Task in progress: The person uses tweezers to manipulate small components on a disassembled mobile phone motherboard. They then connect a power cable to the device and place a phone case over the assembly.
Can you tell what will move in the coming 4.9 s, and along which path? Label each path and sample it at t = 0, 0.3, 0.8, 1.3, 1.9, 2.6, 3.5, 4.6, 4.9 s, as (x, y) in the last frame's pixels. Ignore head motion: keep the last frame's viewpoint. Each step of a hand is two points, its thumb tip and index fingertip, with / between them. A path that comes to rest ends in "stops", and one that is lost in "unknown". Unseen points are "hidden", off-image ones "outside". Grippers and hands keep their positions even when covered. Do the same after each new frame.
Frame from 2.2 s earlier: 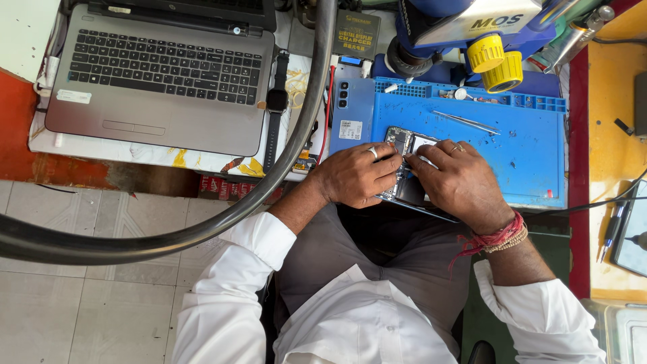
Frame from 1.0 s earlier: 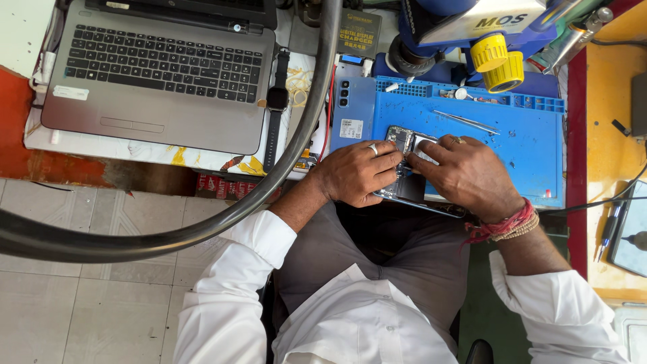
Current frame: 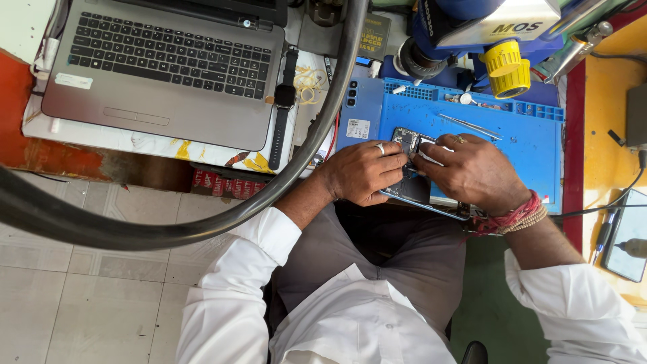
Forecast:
black phone midframe with blue rim: (423, 196) (424, 197) (425, 194) (428, 187) (428, 188) (426, 190) (427, 189) (430, 161) (434, 161)
left hand: (386, 198)/(397, 175) (387, 197)/(396, 174) (386, 197)/(398, 171) (389, 182)/(400, 165) (382, 177)/(387, 171) (385, 176)/(388, 172) (389, 176)/(389, 172) (394, 152)/(398, 133) (397, 149)/(402, 128)
right hand: (427, 174)/(418, 159) (428, 166)/(423, 154) (425, 171)/(417, 158) (437, 214)/(446, 197) (406, 182)/(408, 173) (402, 173)/(405, 168) (403, 172)/(408, 167) (418, 158)/(436, 154) (423, 147)/(442, 147)

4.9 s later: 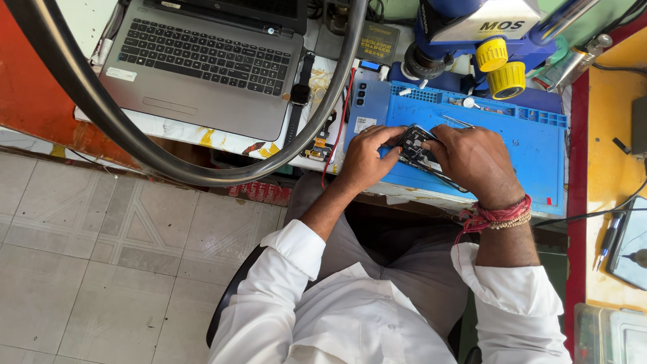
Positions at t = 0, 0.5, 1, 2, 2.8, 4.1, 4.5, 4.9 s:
black phone midframe with blue rim: (435, 158) (435, 157) (436, 154) (435, 152) (434, 152) (422, 177) (423, 181) (423, 186)
left hand: (400, 148)/(405, 128) (404, 147)/(405, 133) (399, 142)/(406, 128) (405, 142)/(404, 130) (399, 135)/(405, 128) (389, 170)/(390, 160) (386, 170)/(387, 164) (384, 175)/(389, 167)
right hand: (424, 144)/(441, 144) (423, 142)/(442, 141) (427, 136)/(442, 134) (426, 133)/(438, 131) (425, 134)/(438, 130) (430, 189)/(439, 175) (438, 183)/(444, 176) (408, 172)/(410, 159)

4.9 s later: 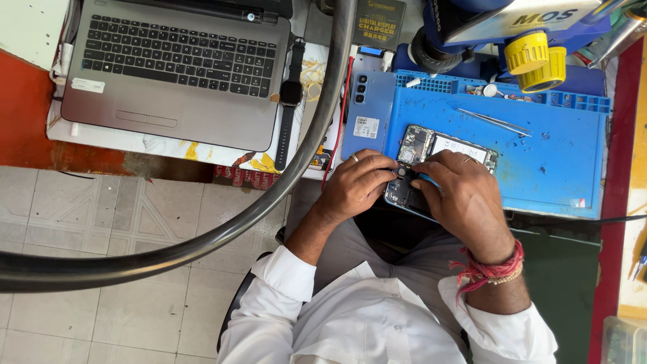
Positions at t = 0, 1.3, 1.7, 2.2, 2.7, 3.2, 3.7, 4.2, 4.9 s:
left hand: (388, 181)/(392, 175) (387, 192)/(388, 186) (363, 187)/(365, 174) (385, 188)/(382, 179) (391, 187)/(389, 175) stops
right hand: (414, 183)/(416, 169) (415, 180)/(402, 170) (414, 180)/(400, 175) (410, 178)/(403, 173) (406, 174)/(404, 172) (409, 172)/(406, 173) (411, 172)/(405, 173) (411, 172)/(405, 173) (416, 173)/(413, 169)

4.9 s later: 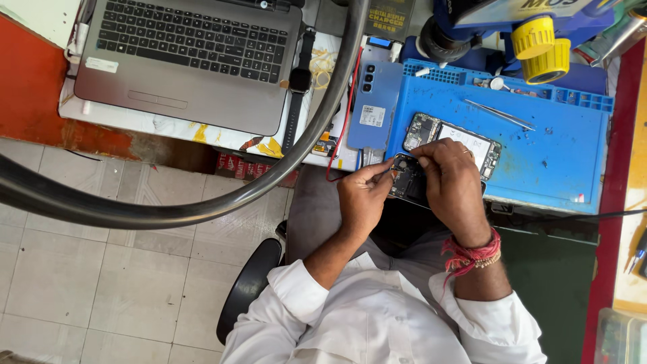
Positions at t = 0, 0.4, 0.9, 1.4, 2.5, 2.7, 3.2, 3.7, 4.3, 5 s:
right hand: (420, 158)/(416, 154) (403, 169)/(403, 160) (407, 161)/(408, 159) (407, 159)/(409, 156) (421, 138)/(425, 135) (420, 138)/(427, 135) (415, 141)/(419, 130) stops

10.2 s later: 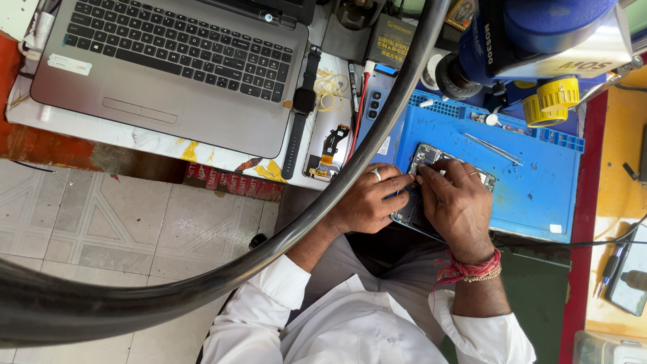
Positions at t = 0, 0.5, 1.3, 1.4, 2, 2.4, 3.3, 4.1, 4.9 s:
black phone midframe with blue rim: (433, 213) (433, 216) (434, 216) (434, 216) (435, 213) (441, 212) (454, 180) (451, 169) (457, 175)
left hand: (393, 210)/(402, 197) (394, 212)/(403, 197) (396, 210)/(405, 196) (394, 210)/(403, 196) (391, 206)/(406, 192) (392, 202)/(410, 186) (418, 183)/(429, 133) (419, 185)/(431, 124) (412, 189)/(420, 131)
right hand: (421, 177)/(421, 166) (433, 185)/(420, 168) (421, 175)/(428, 170) (421, 174)/(427, 170) (438, 181)/(434, 173) (489, 248)/(511, 216) (493, 199)/(497, 188) (490, 181)/(495, 166) (484, 215)/(514, 177)

